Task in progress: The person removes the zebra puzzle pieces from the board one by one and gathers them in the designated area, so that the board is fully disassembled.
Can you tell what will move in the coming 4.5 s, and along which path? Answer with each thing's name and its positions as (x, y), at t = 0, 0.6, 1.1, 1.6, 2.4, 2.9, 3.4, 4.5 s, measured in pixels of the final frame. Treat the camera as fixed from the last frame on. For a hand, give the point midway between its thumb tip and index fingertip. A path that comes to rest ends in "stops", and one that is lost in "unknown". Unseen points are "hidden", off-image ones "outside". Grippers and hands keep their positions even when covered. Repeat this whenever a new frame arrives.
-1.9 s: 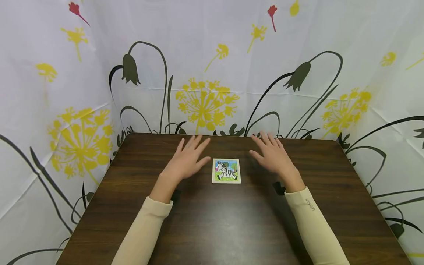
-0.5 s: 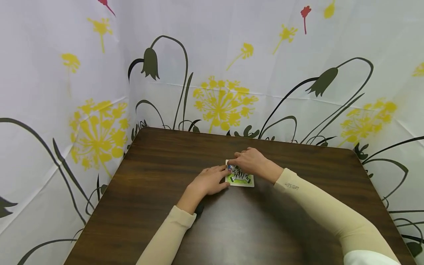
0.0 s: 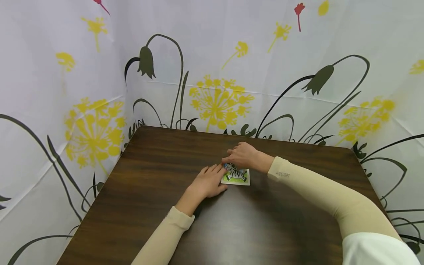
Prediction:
blue corner puzzle piece with zebra ear: (229, 166) (229, 165) (229, 162) (231, 162) (257, 159) stops
right hand: (221, 163) (222, 163) (217, 164) (219, 162) (246, 159) (248, 159) (245, 156) (223, 164)

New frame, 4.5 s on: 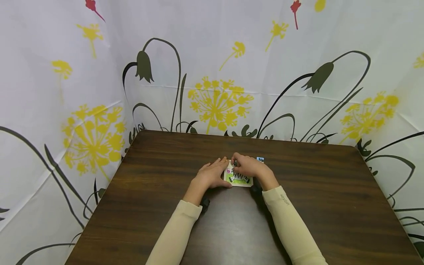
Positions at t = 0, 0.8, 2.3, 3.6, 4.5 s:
blue edge puzzle piece with zebra mane: (237, 165) (238, 162) (271, 158) hidden (272, 160)
right hand: (225, 166) (226, 164) (259, 158) (249, 156) (234, 168)

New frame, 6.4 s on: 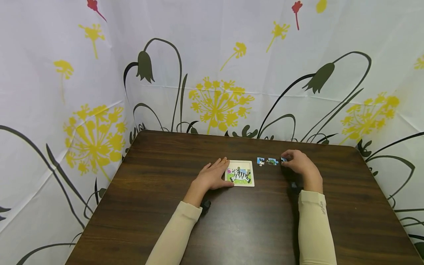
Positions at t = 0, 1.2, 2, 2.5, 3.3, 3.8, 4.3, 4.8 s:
puzzle piece with pink zebra muzzle: (231, 172) (231, 172) (231, 172) (232, 171) (256, 170) (261, 171) stops
right hand: (272, 160) (241, 159) (226, 172) (226, 171) (250, 167) (256, 168) (254, 163) (235, 167)

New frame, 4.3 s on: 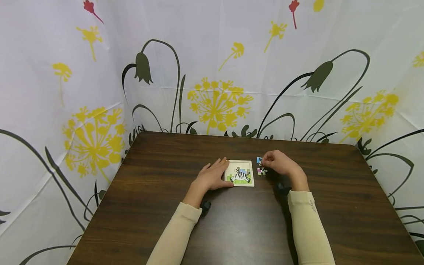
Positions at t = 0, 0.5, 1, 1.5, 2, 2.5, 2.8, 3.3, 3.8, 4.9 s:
center puzzle piece with zebra stripes: (240, 173) (240, 173) (239, 172) (239, 171) (240, 171) (248, 169) (262, 167) (277, 168) (276, 171) hidden
green corner puzzle piece with front hoof: (231, 179) (231, 179) (231, 179) (231, 179) (231, 179) (231, 179) (231, 179) (231, 179) (231, 179) (240, 172)
right hand: (254, 163) (235, 167) (230, 171) (230, 169) (231, 167) (240, 164) (255, 159) (268, 162) (267, 165) (235, 173)

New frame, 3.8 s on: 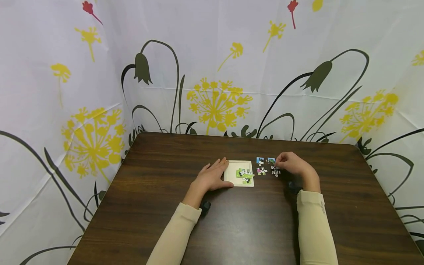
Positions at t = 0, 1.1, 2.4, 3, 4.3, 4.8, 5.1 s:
green corner puzzle piece with front hoof: (240, 173) (239, 172) (230, 178) stops
right hand: (266, 165) (235, 173) (225, 175) (235, 172) (236, 172) (235, 170) (238, 168)

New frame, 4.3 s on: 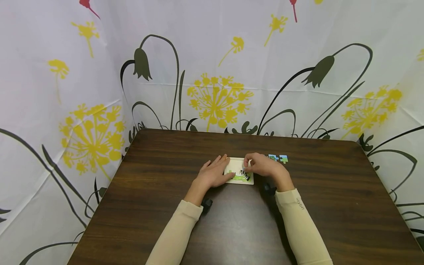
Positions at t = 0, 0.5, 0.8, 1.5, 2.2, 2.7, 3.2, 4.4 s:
blue-green edge puzzle piece with zebra rump: (246, 171) (246, 170) (247, 169) (287, 169) stops
right hand: (236, 169) (236, 167) (239, 165) (278, 167) (282, 171) (270, 161) (225, 171) (223, 172)

